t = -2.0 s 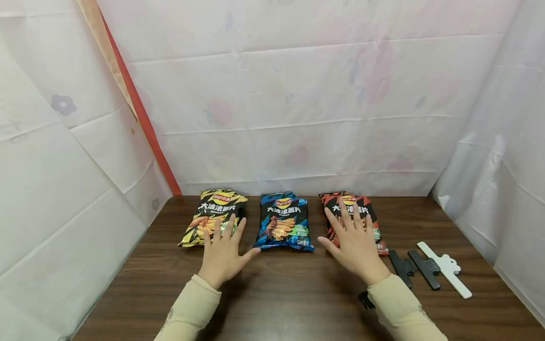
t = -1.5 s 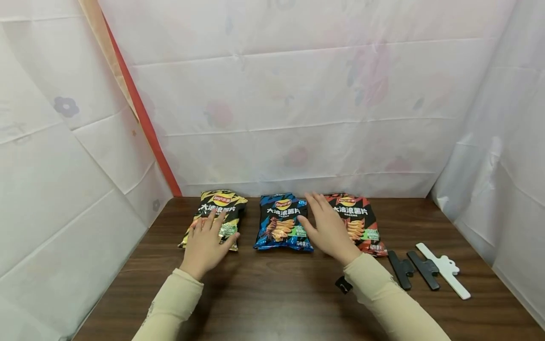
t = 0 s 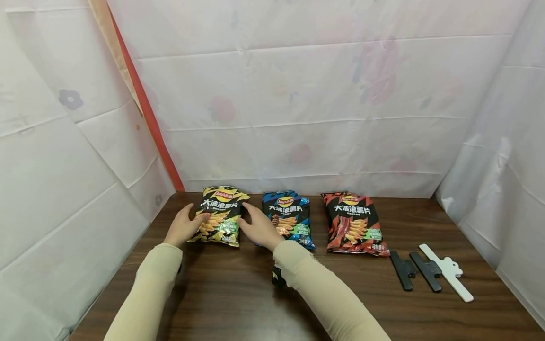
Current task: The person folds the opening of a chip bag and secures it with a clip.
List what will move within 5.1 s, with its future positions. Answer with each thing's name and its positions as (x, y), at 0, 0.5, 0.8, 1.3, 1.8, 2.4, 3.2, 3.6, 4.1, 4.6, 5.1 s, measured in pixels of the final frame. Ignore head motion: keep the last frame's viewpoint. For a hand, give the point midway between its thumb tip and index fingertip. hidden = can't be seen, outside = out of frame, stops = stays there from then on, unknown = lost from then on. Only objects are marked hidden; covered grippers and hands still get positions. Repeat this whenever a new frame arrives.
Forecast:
yellow and black chip bag: (219, 216) (219, 216) (220, 216) (220, 216) (220, 217) (219, 219) (221, 226) (223, 230) (225, 230) (230, 232) (234, 235)
left hand: (191, 209) (189, 211) (189, 213) (192, 215) (194, 216) (192, 220) (194, 227) (197, 229) (200, 231) (202, 235) (207, 237)
right hand: (231, 211) (223, 217) (225, 218) (225, 222) (225, 224) (228, 226) (233, 231) (235, 232) (238, 234) (243, 235) (251, 238)

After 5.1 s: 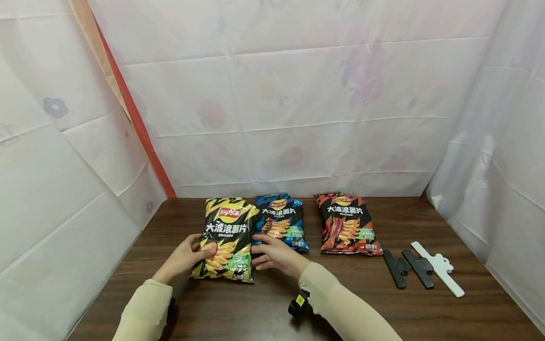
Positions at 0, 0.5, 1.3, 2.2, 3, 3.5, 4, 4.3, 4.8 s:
yellow and black chip bag: (227, 240) (231, 241) (239, 244) (252, 246) (267, 246) (276, 248) (286, 250) (289, 251) (291, 253)
left hand: (200, 243) (203, 247) (211, 250) (228, 252) (239, 245) (248, 245) (259, 247) (262, 247) (264, 247)
right hand: (245, 242) (251, 244) (257, 245) (267, 243) (283, 243) (294, 245) (306, 246) (309, 247) (312, 243)

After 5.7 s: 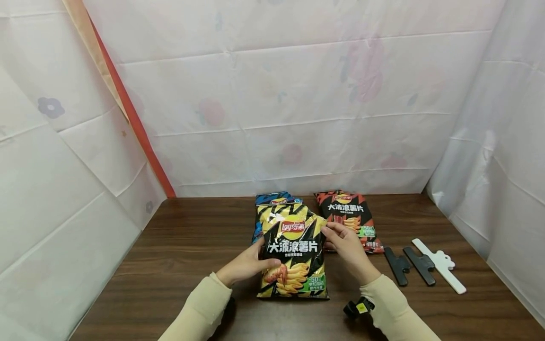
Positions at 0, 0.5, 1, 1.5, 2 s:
left hand: (265, 247) (264, 246) (261, 227) (260, 206) (265, 190)

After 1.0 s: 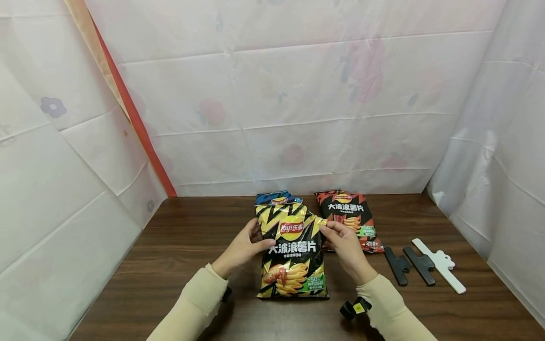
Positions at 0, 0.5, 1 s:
left hand: (261, 227) (259, 206) (264, 190)

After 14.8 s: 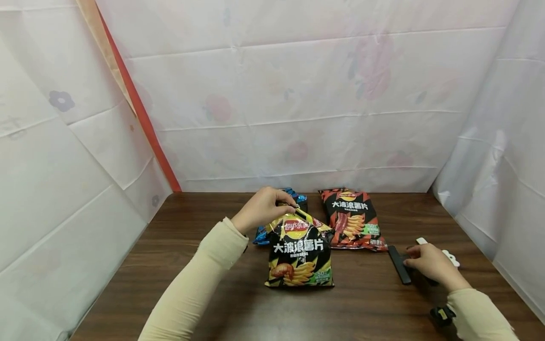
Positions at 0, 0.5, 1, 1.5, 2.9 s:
black bag clip: (400, 264) (400, 264) (401, 266) (403, 264) (369, 222)
right hand: (400, 259) (401, 260) (401, 260) (402, 249) (365, 214)

